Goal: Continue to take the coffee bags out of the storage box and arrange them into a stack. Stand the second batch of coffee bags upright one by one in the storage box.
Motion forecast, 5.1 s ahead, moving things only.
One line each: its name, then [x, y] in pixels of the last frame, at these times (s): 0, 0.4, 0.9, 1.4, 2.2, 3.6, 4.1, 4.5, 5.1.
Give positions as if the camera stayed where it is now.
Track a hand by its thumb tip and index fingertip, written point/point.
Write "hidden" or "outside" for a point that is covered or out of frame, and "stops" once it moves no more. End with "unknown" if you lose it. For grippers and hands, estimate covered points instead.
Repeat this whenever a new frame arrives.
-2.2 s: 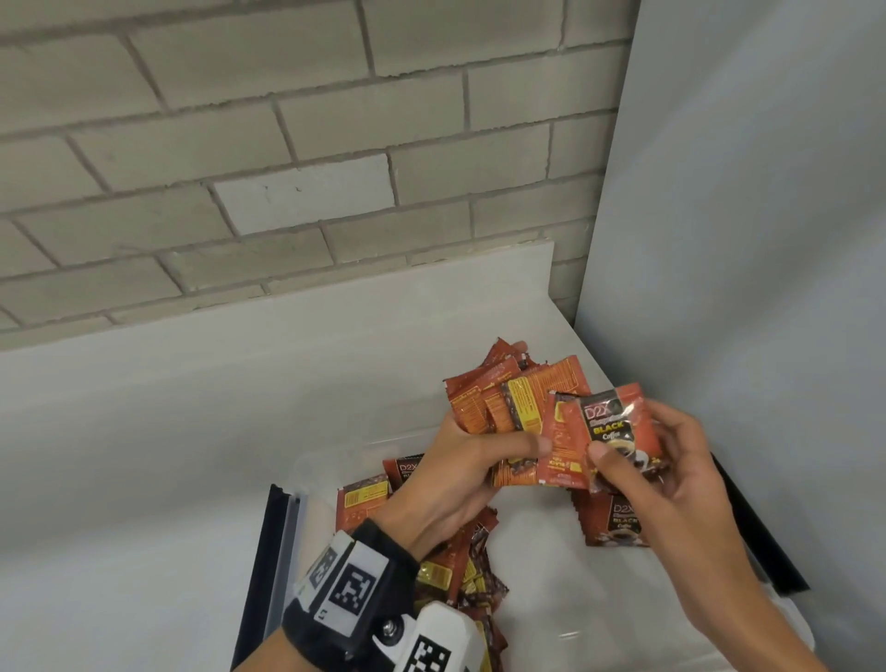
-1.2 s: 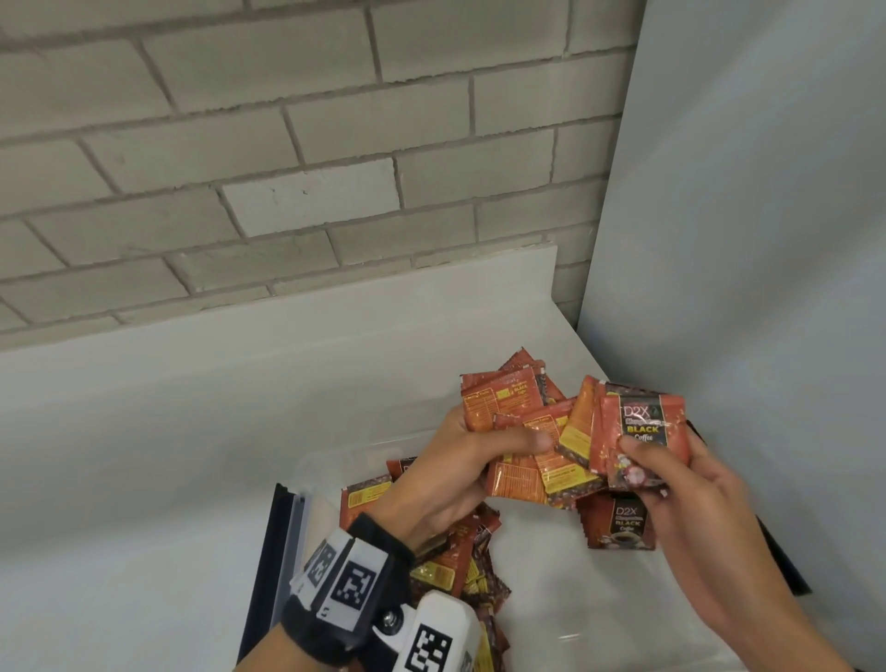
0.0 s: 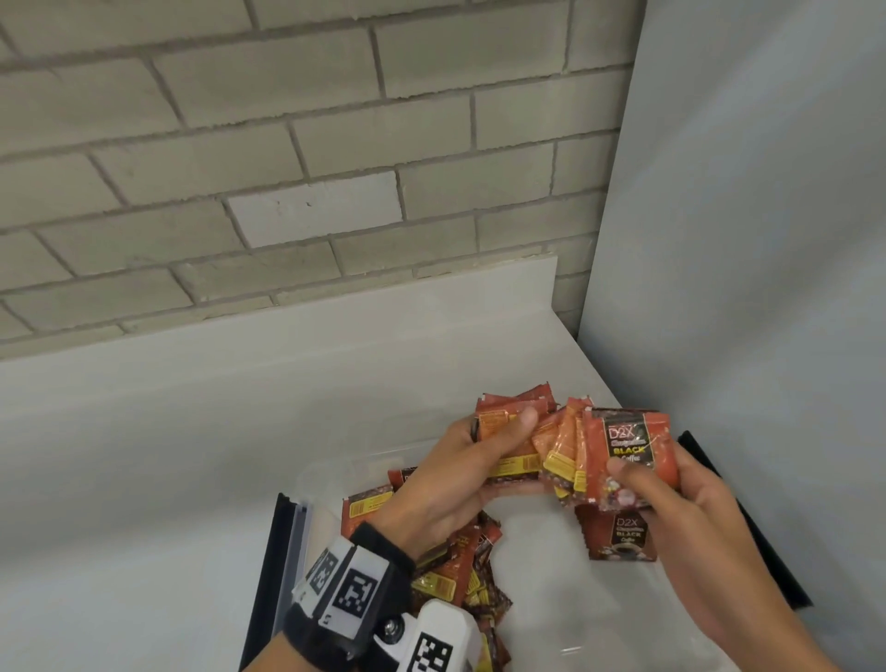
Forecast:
bunch of red coffee bags: [574, 449] [580, 446] [578, 449] [571, 464] [582, 455] [619, 485] [646, 504] [647, 513] [655, 524]
left hand: [537, 418]/[551, 420] [538, 425]/[565, 421] [534, 422]/[560, 421] [547, 425]/[549, 429] [558, 465]/[568, 436] [624, 543]/[665, 428] [650, 572]/[665, 400] [639, 573]/[664, 428] [666, 583]/[698, 445]
right hand: [605, 465]/[595, 434] [609, 463]/[599, 432] [598, 469]/[588, 437] [591, 476]/[589, 440] [593, 484]/[574, 435] [627, 502]/[593, 454] [615, 489]/[572, 446] [634, 514]/[577, 459] [638, 543]/[595, 477]

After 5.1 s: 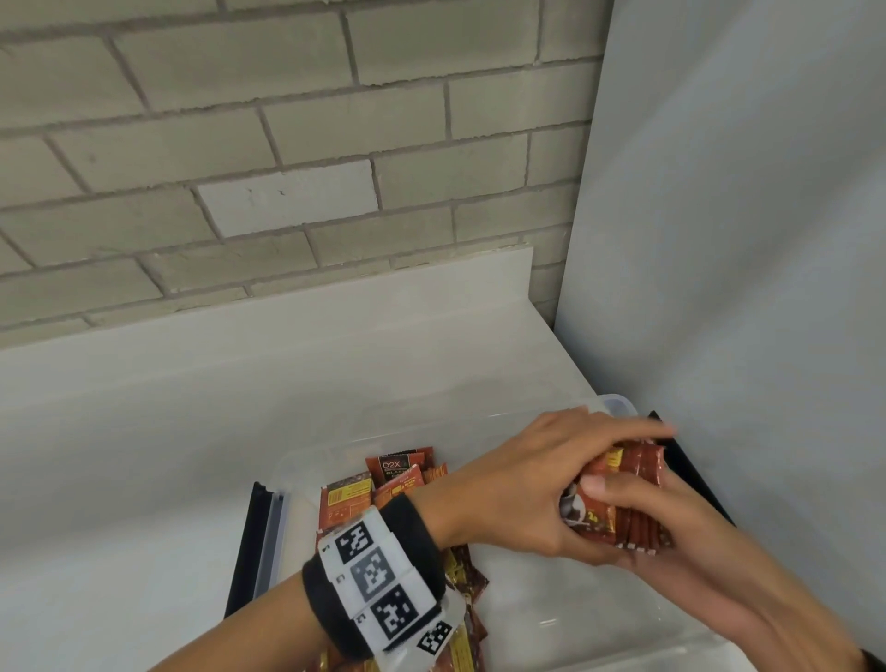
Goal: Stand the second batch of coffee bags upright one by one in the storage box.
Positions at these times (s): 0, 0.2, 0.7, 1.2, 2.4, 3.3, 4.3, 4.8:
bunch of red coffee bags: [619, 496] [629, 497] [652, 504] [713, 480] [734, 472] [742, 470] [710, 480] [749, 476]
red D2X coffee bag: hidden [607, 491] [599, 469] [602, 462] [618, 506] [617, 516] [617, 516] hidden
red D2X coffee bag: hidden hidden hidden hidden [603, 600] [602, 610] [631, 458] [574, 521]
left hand: [630, 552]/[660, 421] [629, 585]/[669, 383] [598, 466]/[616, 400] [582, 463]/[610, 440] [609, 537]/[620, 521] [588, 594]/[655, 600] [611, 417]/[616, 403] [578, 521]/[605, 531]
right hand: [601, 512]/[563, 454] [613, 517]/[569, 458] [614, 525]/[574, 440] [658, 479]/[643, 410] [701, 447]/[698, 420] [707, 446]/[703, 421] [662, 489]/[655, 403] [734, 459]/[722, 392]

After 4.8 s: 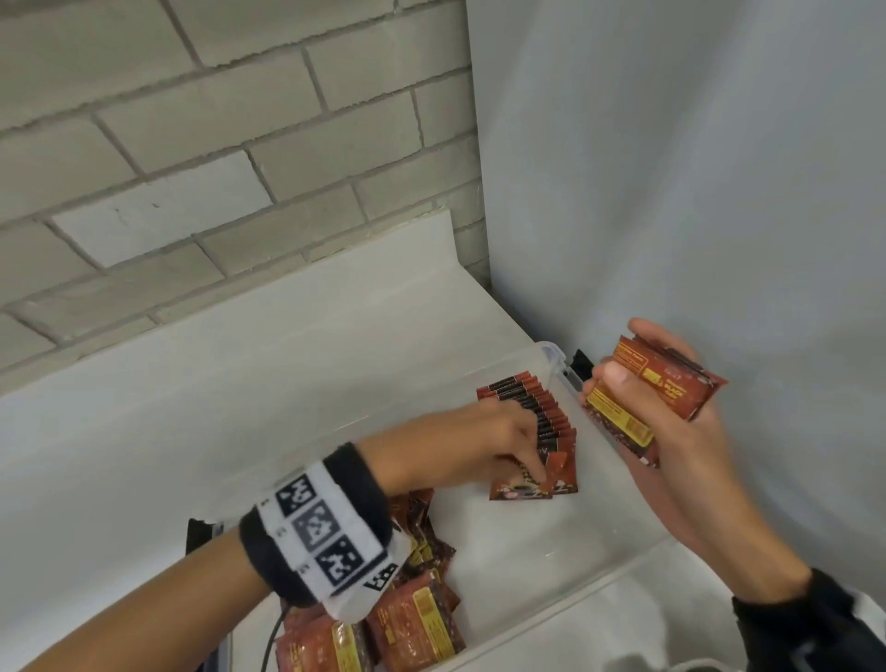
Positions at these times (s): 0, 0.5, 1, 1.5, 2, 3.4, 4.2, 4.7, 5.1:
bunch of red coffee bags: [651, 396] [648, 395] [639, 398] [627, 407] [636, 414] [661, 390] [641, 396] [644, 406] [618, 415]
red D2X coffee bag: [521, 474] [553, 469] [554, 471] [554, 474] [554, 474] hidden hidden hidden hidden
red D2X coffee bag: hidden hidden [621, 394] [589, 382] [567, 417] [556, 475] stops
red D2X coffee bag: hidden hidden hidden hidden hidden hidden [614, 392] [583, 385] [560, 420]
left hand: [523, 473]/[551, 475] [549, 470]/[574, 461] [560, 447]/[576, 439] [577, 388]/[574, 348] [546, 395]/[563, 401] [542, 484]/[580, 470] [539, 439]/[566, 431] [567, 386]/[568, 349] [539, 394]/[551, 393]
right hand: [625, 386]/[624, 319] [628, 370]/[619, 320] [619, 381]/[607, 331] [629, 369]/[578, 336] [580, 397]/[558, 357] [678, 348]/[644, 328] [626, 372]/[603, 329] [606, 364]/[587, 332] [580, 377]/[541, 364]

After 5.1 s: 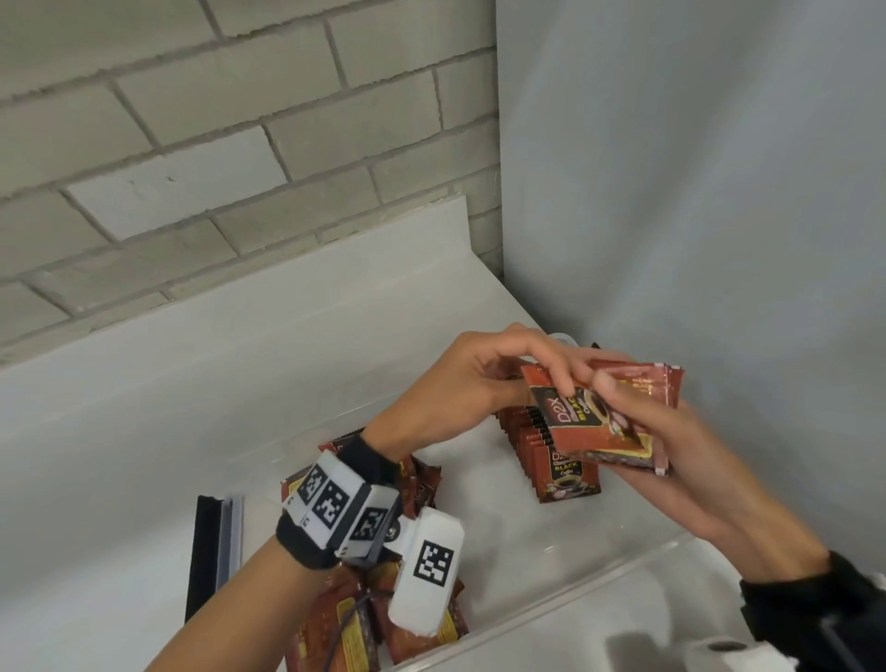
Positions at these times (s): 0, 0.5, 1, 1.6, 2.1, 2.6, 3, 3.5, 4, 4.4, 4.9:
bunch of red coffee bags: [637, 410] [664, 394] [693, 390] [677, 390] [666, 390] [654, 408] [619, 416] [645, 411] [677, 389] [688, 391] [684, 394]
red D2X coffee bag: [581, 412] [584, 390] [570, 471] [573, 475] [576, 483] [575, 484] [575, 484] [575, 484] [575, 484] hidden hidden
red D2X coffee bag: hidden hidden hidden [674, 391] [655, 392] [611, 390] [572, 404] [585, 421] [589, 428] [585, 487] [584, 477]
left hand: [555, 386]/[569, 385] [574, 397]/[584, 342] [563, 473]/[596, 457] [574, 488]/[598, 471] [597, 470]/[600, 459] [574, 397]/[585, 338] [551, 391]/[564, 386] [519, 353]/[566, 365] [561, 425]/[590, 402] [574, 503]/[597, 505] [581, 477]/[598, 479]
right hand: [601, 370]/[558, 355] [609, 384]/[610, 325] [678, 346]/[676, 319] [671, 369]/[648, 325] [645, 372]/[630, 321] [606, 384]/[589, 335] [662, 359]/[561, 350] [593, 394]/[577, 349] [649, 360]/[641, 320] [680, 353]/[659, 315] [677, 350]/[656, 316]

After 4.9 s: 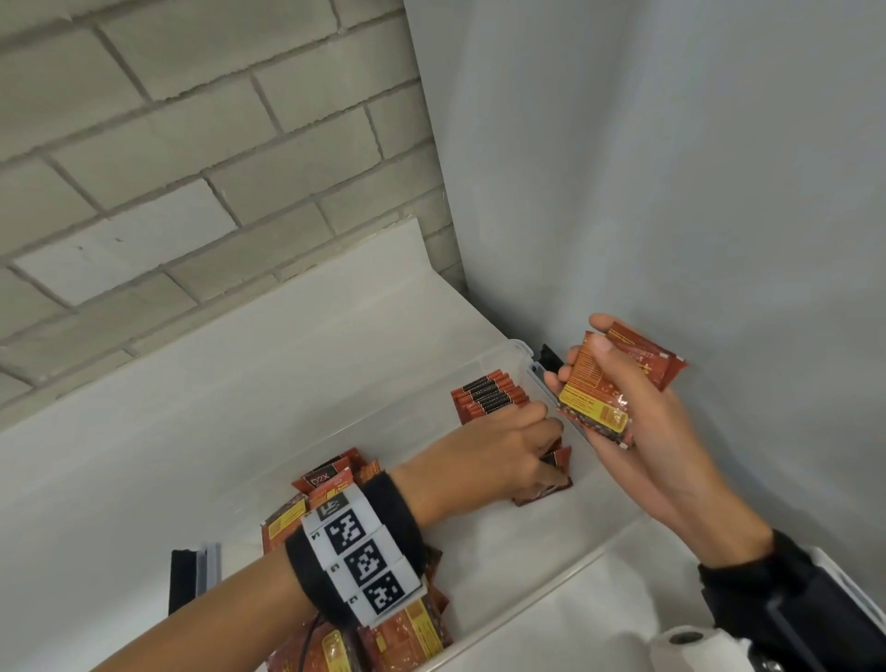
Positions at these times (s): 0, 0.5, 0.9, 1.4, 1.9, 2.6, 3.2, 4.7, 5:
bunch of red coffee bags: [617, 384] [615, 383] [607, 385] [611, 386] [586, 412] [590, 409] [628, 389] [602, 388] [599, 399]
red D2X coffee bag: hidden [601, 388] [579, 390] [556, 407] [539, 392] [519, 410] [526, 463] [544, 488] [544, 488]
red D2X coffee bag: hidden hidden hidden hidden hidden hidden hidden [580, 379] [550, 387]
left hand: [547, 476]/[565, 475] [559, 499]/[573, 480] [516, 372]/[528, 369] [537, 390]/[547, 340] [512, 377]/[531, 338] [462, 358]/[510, 358] [517, 472]/[552, 444] [529, 406]/[531, 409] [534, 380]/[537, 348]
right hand: [602, 344]/[586, 314] [608, 352]/[578, 317] [582, 359]/[565, 322] [578, 353]/[570, 295] [611, 343]/[535, 352] [539, 398]/[535, 362] [608, 345]/[611, 324] [582, 364]/[568, 320] [554, 378]/[544, 336]

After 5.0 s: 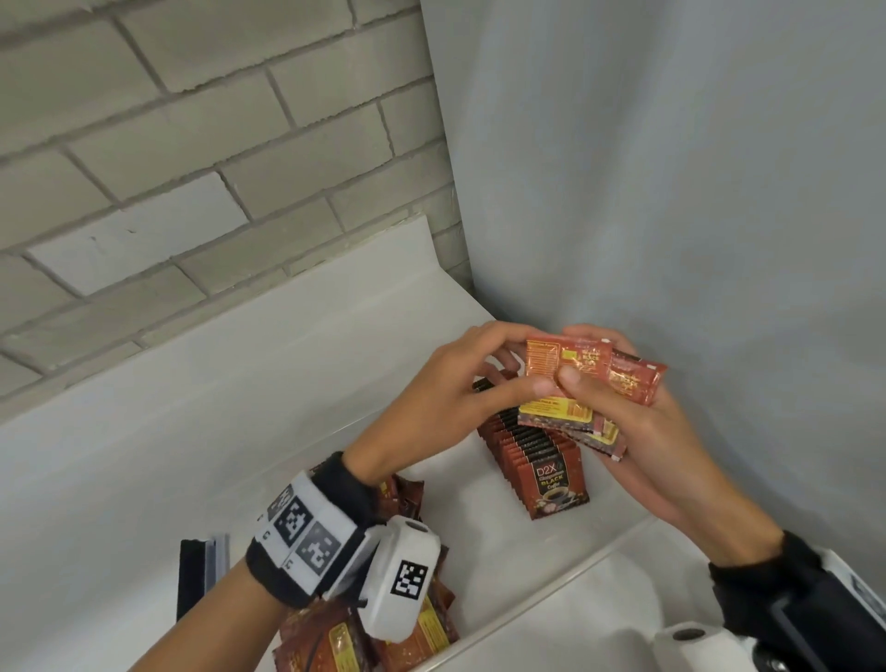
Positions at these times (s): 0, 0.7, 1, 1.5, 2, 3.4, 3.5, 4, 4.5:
bunch of red coffee bags: [612, 398] [604, 412] [606, 409] [633, 386] [631, 388] [610, 396] [611, 396] [600, 403] [599, 401]
red D2X coffee bag: [565, 384] [545, 408] [536, 406] [553, 470] [567, 473] [557, 483] stops
red D2X coffee bag: hidden hidden hidden hidden hidden [583, 405] [583, 405] [559, 386] [544, 426]
left hand: [547, 377]/[550, 346] [513, 375]/[531, 377] [514, 376]/[537, 367] [544, 480]/[570, 464] [564, 499]/[577, 496] [554, 386]/[559, 364] [561, 413]/[560, 365] [536, 389]/[552, 365] [507, 377]/[538, 382]
right hand: [567, 375]/[556, 333] [554, 382]/[535, 364] [551, 397]/[538, 353] [623, 337]/[614, 315] [627, 343]/[609, 321] [577, 370]/[557, 329] [574, 371]/[551, 330] [660, 333]/[530, 345] [540, 403]/[536, 361]

